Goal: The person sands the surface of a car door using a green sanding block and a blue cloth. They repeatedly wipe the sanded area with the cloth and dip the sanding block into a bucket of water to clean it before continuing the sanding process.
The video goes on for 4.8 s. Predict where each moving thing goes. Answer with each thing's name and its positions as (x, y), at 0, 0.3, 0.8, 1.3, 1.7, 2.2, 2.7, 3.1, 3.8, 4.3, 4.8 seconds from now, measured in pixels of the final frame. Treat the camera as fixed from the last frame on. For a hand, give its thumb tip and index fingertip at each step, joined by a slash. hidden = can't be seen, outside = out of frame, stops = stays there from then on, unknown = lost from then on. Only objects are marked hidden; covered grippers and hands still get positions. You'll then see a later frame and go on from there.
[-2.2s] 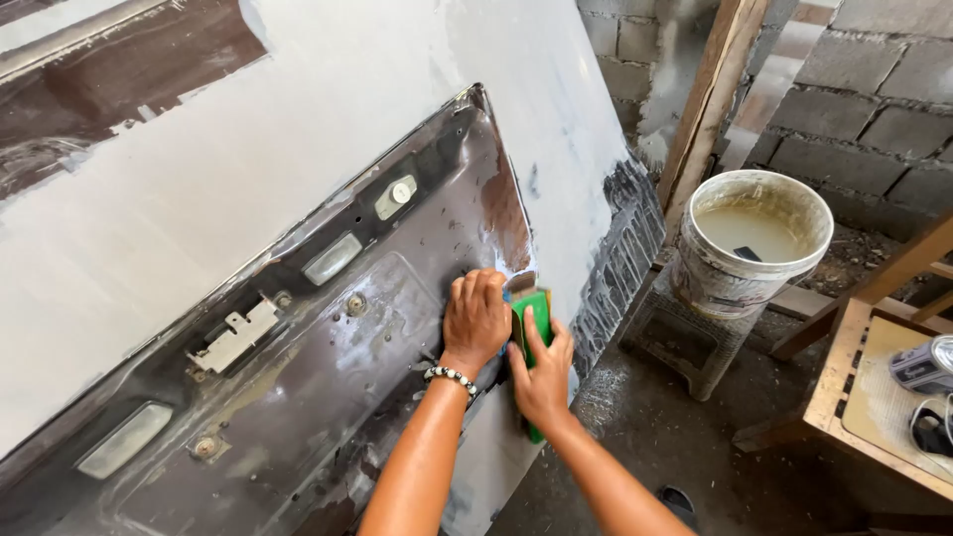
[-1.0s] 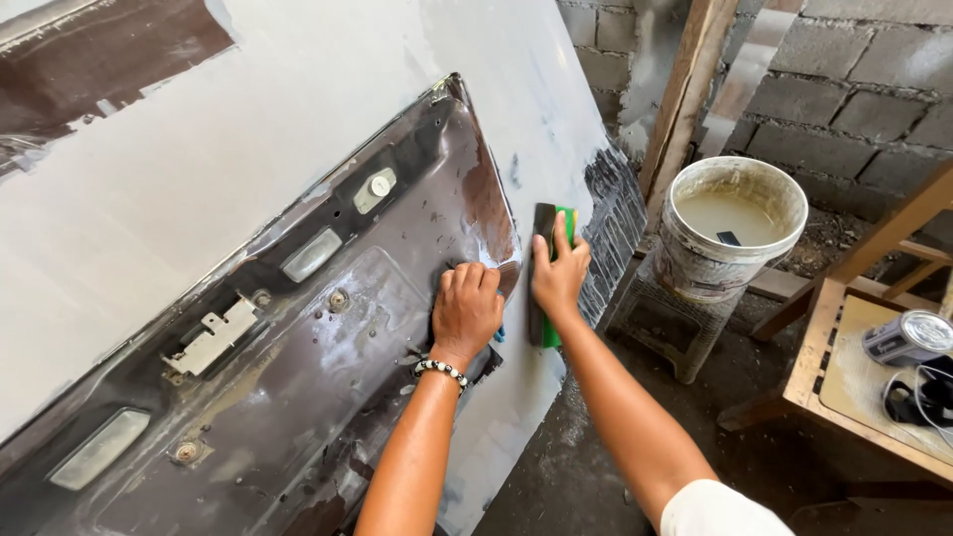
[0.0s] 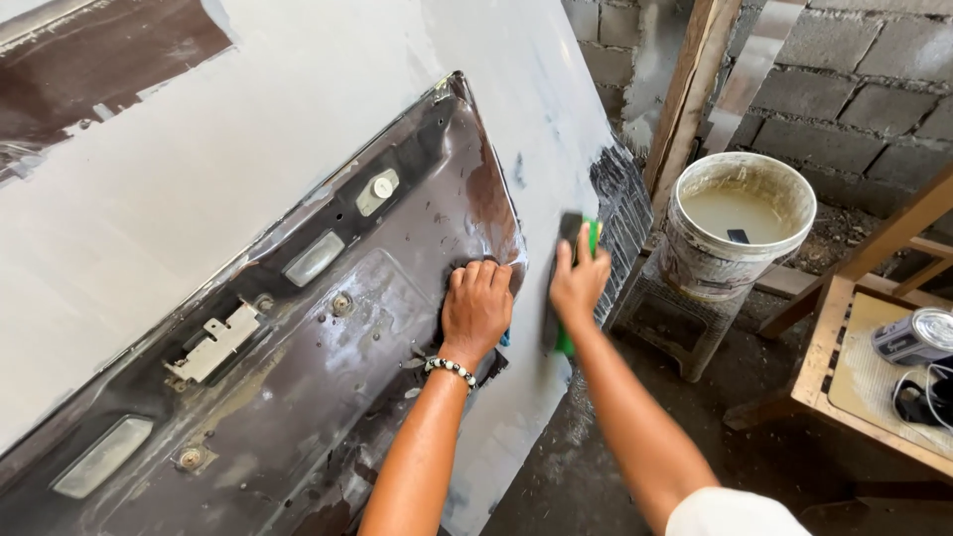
green sanding block with sandpaper: (573, 286) (552, 313) (555, 296) (573, 299) (547, 364) (550, 362) (556, 353) (549, 348) (562, 222) (535, 200) (528, 141)
blue cloth: (503, 338) (504, 340) (511, 337) (511, 339) (511, 339) (514, 333) (517, 328) (517, 326) (521, 320) (519, 293) (522, 285)
left hand: (506, 287)/(505, 273) (508, 290)/(507, 271) (508, 288)/(508, 268) (508, 288)/(508, 269) (512, 290)/(512, 273) (515, 287)/(515, 274) (518, 281)/(517, 270) (519, 279)/(519, 264) (518, 276)/(518, 251) (513, 274)/(514, 254) (510, 268)/(505, 249)
right hand: (558, 251)/(583, 227) (539, 281)/(565, 254) (540, 262)/(566, 232) (560, 262)/(585, 236) (529, 330)/(552, 299) (533, 332)/(557, 300) (537, 324)/(562, 293) (536, 309)/(560, 278) (544, 194)/(564, 164) (513, 188)/(524, 148) (496, 147)/(502, 103)

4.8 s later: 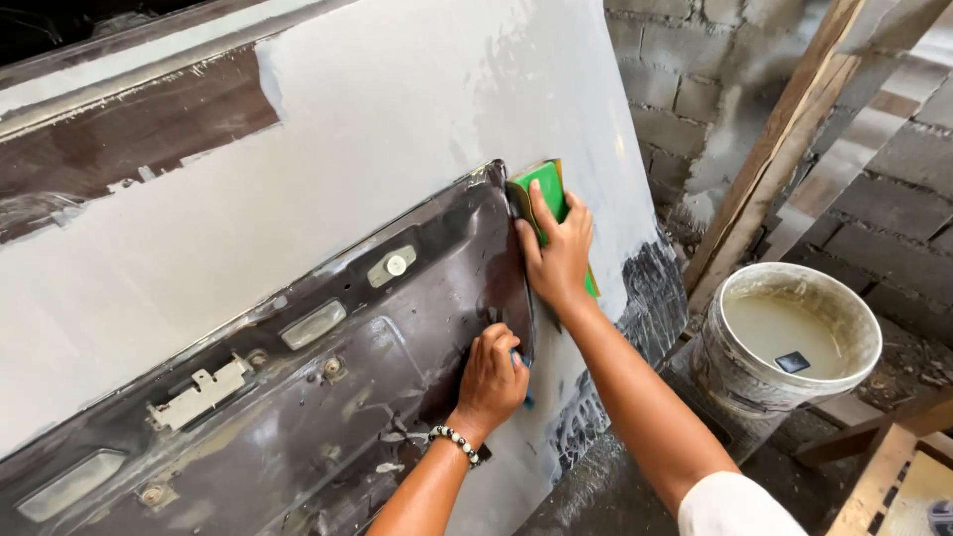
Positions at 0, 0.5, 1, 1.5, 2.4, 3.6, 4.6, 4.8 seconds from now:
green sanding block with sandpaper: (554, 234) (557, 236) (569, 265) (571, 274) (590, 289) (588, 330) (609, 331) (566, 379)
blue cloth: (523, 380) (524, 374) (525, 377) (528, 378) (530, 378) (537, 385) (541, 394) (540, 397)
left hand: (514, 358)/(511, 340) (517, 358)/(515, 338) (518, 359)/(518, 341) (520, 358)/(521, 339) (523, 362)/(524, 342) (533, 357)/(535, 338) stops
right hand: (521, 233)/(533, 193) (526, 232)/(539, 191) (544, 250)/(561, 215) (550, 252)/(570, 219) (579, 255)/(600, 227) (579, 292)/(606, 265) (601, 291)/(625, 273) (550, 349)/(576, 317)

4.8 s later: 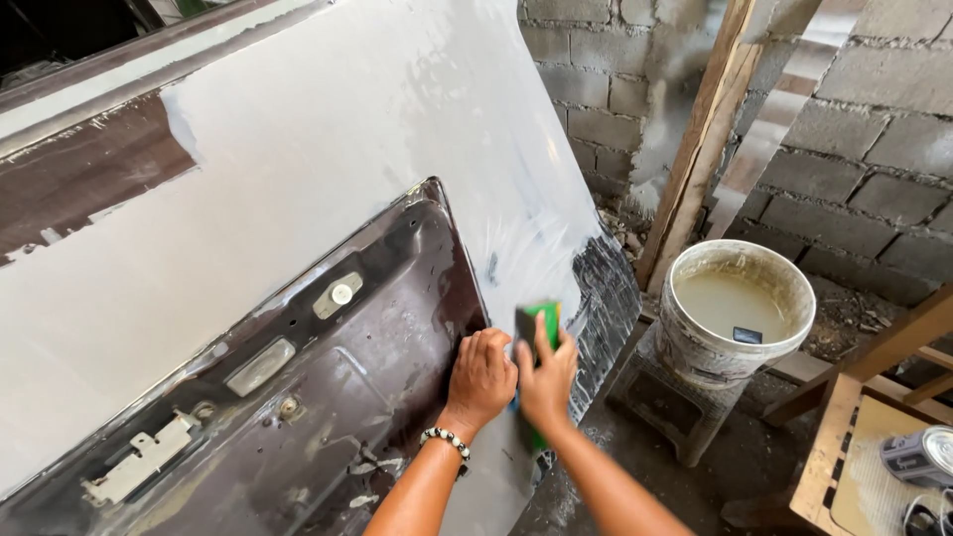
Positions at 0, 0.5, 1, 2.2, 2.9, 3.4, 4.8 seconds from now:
green sanding block with sandpaper: (538, 375) (539, 388) (539, 405) (582, 275) (560, 255) (565, 237) (537, 217)
blue cloth: (512, 398) (515, 388) (518, 380) (527, 284) hidden hidden (491, 180)
left hand: (508, 355)/(506, 337) (511, 356)/(512, 335) (514, 354)/(515, 333) (537, 281)/(525, 249) (482, 241)/(481, 216) (510, 155)/(509, 155) (503, 178)/(489, 168)
right hand: (519, 347)/(540, 313) (522, 358)/(544, 324) (527, 371)/(545, 344) (570, 241)/(586, 224) (544, 223)/(560, 198) (557, 199)/(575, 183) (522, 195)/(538, 169)

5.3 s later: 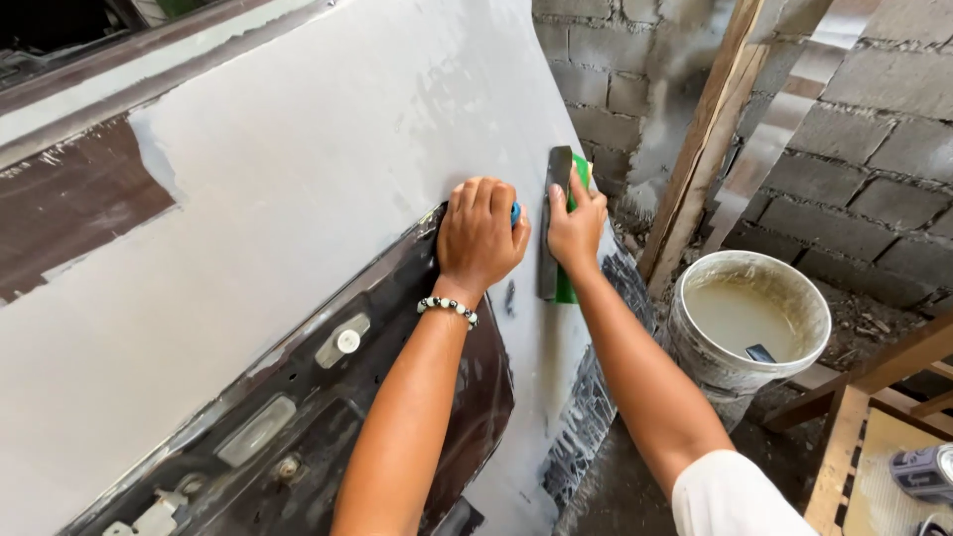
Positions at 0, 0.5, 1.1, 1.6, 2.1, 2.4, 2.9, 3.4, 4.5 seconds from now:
green sanding block with sandpaper: (564, 225) (563, 230) (566, 243) (556, 270) (572, 255) (570, 277) (577, 278) (578, 274) (563, 380)
blue cloth: (512, 213) (513, 220) (513, 224) (510, 226) (509, 224) (513, 227) (515, 225) (514, 225) (529, 224)
right hand: (550, 203)/(567, 180) (550, 198)/(569, 172) (575, 209)/(587, 197) (534, 318)/(543, 273) (537, 262)/(557, 213) (539, 260)/(566, 217) (561, 244)/(581, 208) (565, 233)/(574, 201) (536, 357)/(549, 320)

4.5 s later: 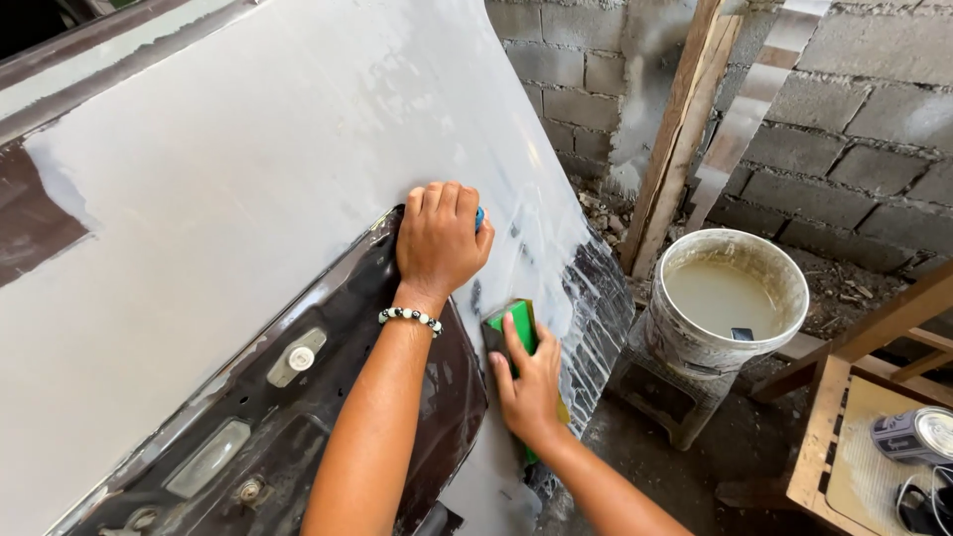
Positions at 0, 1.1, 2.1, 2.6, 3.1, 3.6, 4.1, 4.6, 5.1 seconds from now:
green sanding block with sandpaper: (523, 378) (558, 272) (571, 271) (573, 290) (573, 292) (584, 270) (594, 273) (582, 288) (597, 291)
blue cloth: (478, 220) (510, 189) (508, 191) (508, 196) (493, 215) stops
left hand: (482, 213)/(468, 199) (511, 189)/(503, 156) (508, 191)/(499, 166) (505, 195)/(497, 178) (501, 236)/(504, 182) stops
right hand: (495, 356)/(507, 317) (530, 245)/(541, 207) (540, 249)/(550, 212) (549, 261)/(557, 225) (558, 248)/(573, 224) (574, 220)/(591, 209) (585, 223)/(605, 209) (571, 243)/(590, 225) (579, 260)/(588, 231)

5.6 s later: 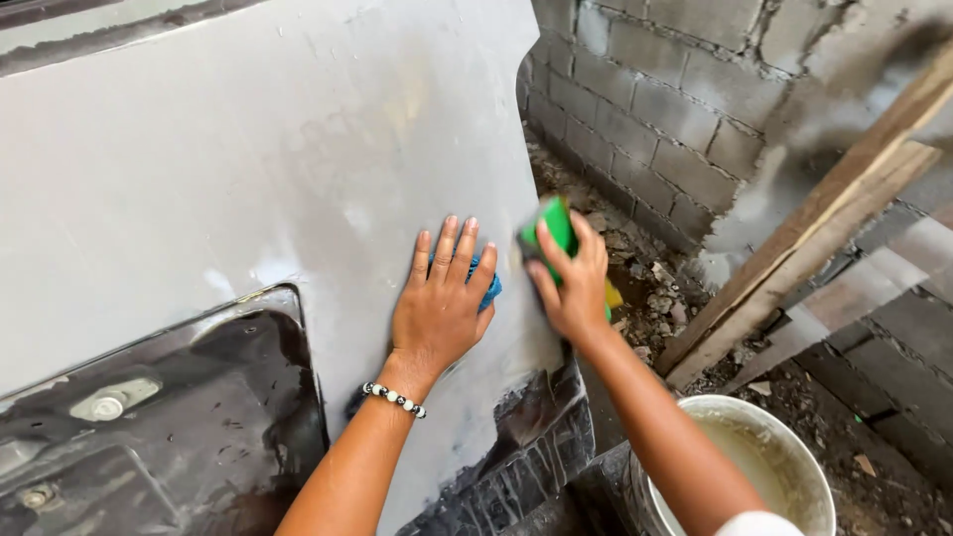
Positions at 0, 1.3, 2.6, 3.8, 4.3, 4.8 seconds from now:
green sanding block with sandpaper: (567, 261) (581, 359) (408, 359) (374, 366) (387, 382) (400, 457)
blue cloth: (481, 283) (519, 391) (366, 480) (336, 495) (347, 497) (322, 503)
left hand: (486, 296)/(489, 246) (507, 388)/(514, 351) (381, 486)/(354, 449) (352, 501)/(324, 469) (364, 503)/(336, 470) (342, 506)/(310, 478)
right hand: (531, 265)/(538, 225) (537, 360)/(537, 328) (362, 341)/(353, 298) (319, 365)/(279, 328) (329, 380)/(279, 348) (353, 458)/(313, 438)

